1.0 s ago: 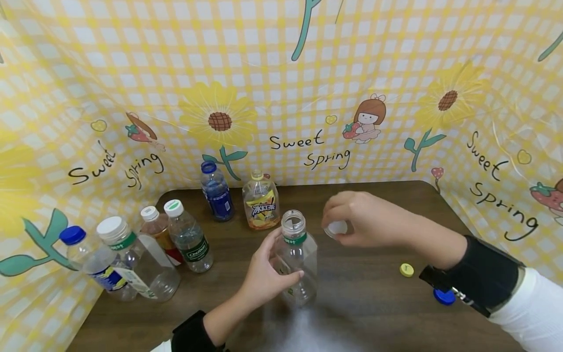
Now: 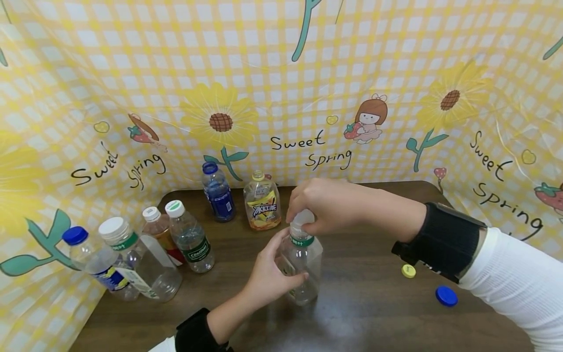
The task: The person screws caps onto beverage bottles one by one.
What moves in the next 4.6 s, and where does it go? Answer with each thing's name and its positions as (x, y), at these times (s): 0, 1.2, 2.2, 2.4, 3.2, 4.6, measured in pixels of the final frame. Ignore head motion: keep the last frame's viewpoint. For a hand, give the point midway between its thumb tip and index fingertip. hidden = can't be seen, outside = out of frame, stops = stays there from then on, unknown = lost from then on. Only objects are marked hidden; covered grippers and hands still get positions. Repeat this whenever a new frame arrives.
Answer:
clear bottle with green neck band: (303, 262) (306, 264) (303, 262) (301, 262) (292, 260) (263, 264)
white bottle cap: (304, 218) (307, 223) (304, 217) (304, 219) (291, 218) (253, 222)
left hand: (292, 248) (298, 250) (296, 246) (295, 247) (282, 247) (251, 250)
right hand: (287, 225) (295, 229) (295, 220) (293, 222) (328, 225) (344, 266)

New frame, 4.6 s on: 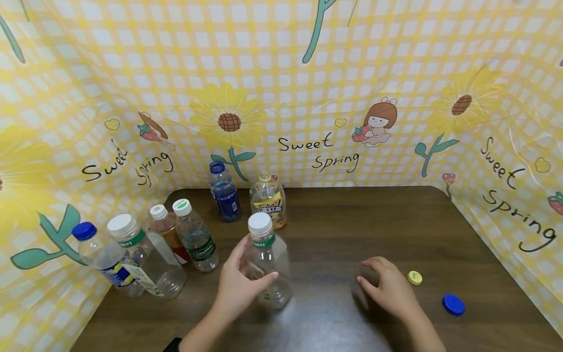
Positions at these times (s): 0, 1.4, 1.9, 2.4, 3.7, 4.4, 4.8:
clear bottle with green neck band: (268, 265) (161, 291) stops
white bottle cap: (259, 223) (134, 258) stops
left hand: (257, 251) (149, 276) (151, 274) (136, 274) (212, 184) (214, 180) (216, 178)

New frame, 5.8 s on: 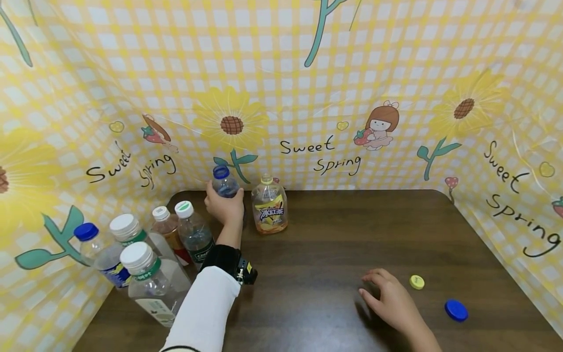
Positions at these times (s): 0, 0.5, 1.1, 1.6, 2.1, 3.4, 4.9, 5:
blue plastic bottle: (227, 196) (228, 204) (235, 213) (242, 221) (255, 233) (293, 253) stops
left hand: (219, 184) (220, 192) (227, 201) (234, 208) (248, 219) (284, 238) stops

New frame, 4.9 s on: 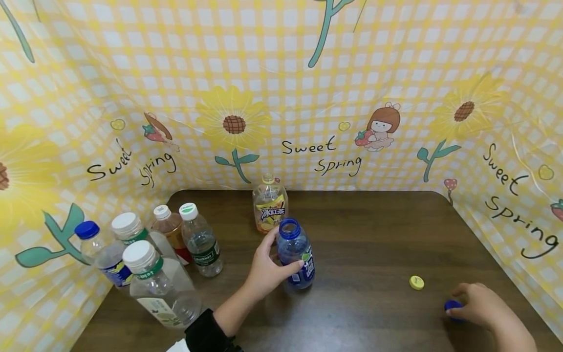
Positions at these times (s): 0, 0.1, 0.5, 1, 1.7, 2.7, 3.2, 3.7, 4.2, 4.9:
blue plastic bottle: (296, 255) (296, 257) (295, 257) (297, 259) (300, 263) (309, 265) (309, 266) (308, 265) (311, 268) (312, 269)
blue bottle cap: hidden (454, 308) (451, 309) (444, 304) (407, 263) (312, 233) (310, 236) (312, 233) (315, 236) (317, 235)
left hand: (286, 241) (286, 242) (285, 243) (287, 244) (291, 247) (301, 249) (302, 249) (303, 248) (305, 252) (308, 253)

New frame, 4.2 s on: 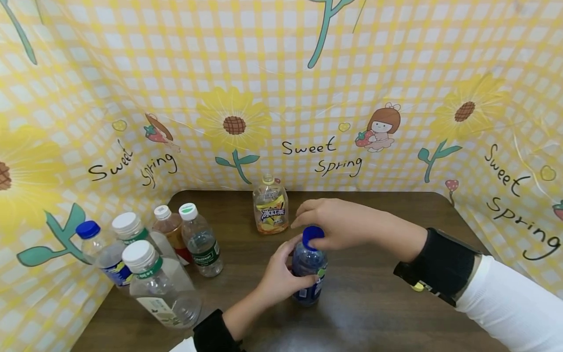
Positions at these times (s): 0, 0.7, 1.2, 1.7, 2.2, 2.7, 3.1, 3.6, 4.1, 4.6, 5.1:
blue plastic bottle: (310, 269) (311, 270) (311, 271) (311, 270) (310, 268) (309, 267) (309, 267) (301, 262) (301, 266) (299, 268) (281, 268)
blue bottle cap: (313, 236) (315, 235) (315, 240) (312, 242) (312, 237) (312, 238) (313, 235) (302, 231) (302, 235) (298, 237) (278, 239)
left hand: (304, 253) (307, 253) (307, 253) (306, 252) (305, 250) (306, 251) (304, 250) (295, 246) (296, 250) (293, 252) (274, 252)
right hand: (294, 236) (300, 236) (303, 242) (300, 241) (300, 237) (298, 239) (304, 237) (324, 231) (332, 254) (344, 271) (349, 274)

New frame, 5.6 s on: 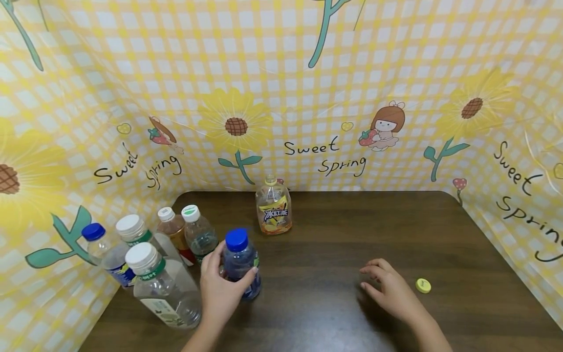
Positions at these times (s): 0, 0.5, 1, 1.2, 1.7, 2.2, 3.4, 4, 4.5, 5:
blue plastic bottle: (241, 267) (218, 266) (208, 262) stops
blue bottle cap: (237, 239) (208, 238) (196, 235) stops
iced tea bottle with yellow label: (274, 207) (274, 207) (274, 207) (274, 207) (274, 207) (274, 207) (276, 208) (283, 210) (288, 214) (293, 218)
left hand: (233, 253) (209, 253) (196, 252) (196, 252) (227, 243) (257, 198) (261, 198) (268, 201) (273, 204) (278, 208)

